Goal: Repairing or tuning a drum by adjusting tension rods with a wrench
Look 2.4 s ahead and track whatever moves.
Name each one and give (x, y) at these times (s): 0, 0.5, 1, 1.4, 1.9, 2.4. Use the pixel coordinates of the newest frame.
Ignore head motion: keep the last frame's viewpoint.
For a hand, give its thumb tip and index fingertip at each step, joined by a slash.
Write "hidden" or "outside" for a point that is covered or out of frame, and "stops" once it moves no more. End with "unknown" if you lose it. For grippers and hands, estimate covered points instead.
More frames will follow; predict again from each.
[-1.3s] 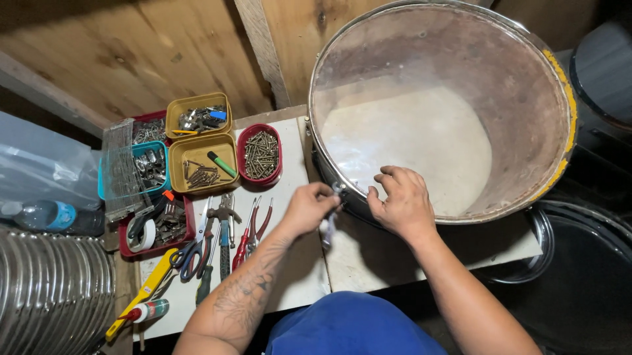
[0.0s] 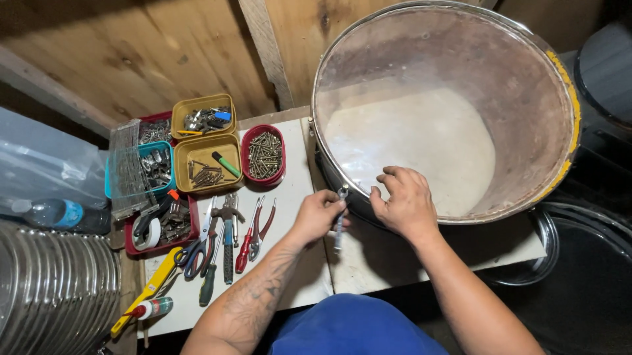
silver metal wrench: (340, 221) (356, 219) (315, 174) (314, 182) (353, 218) (340, 219)
left hand: (345, 204)/(342, 201) (353, 197)/(349, 199) (334, 184)/(332, 183) (333, 188)/(333, 181) (351, 196)/(348, 197) (349, 195)/(349, 193)

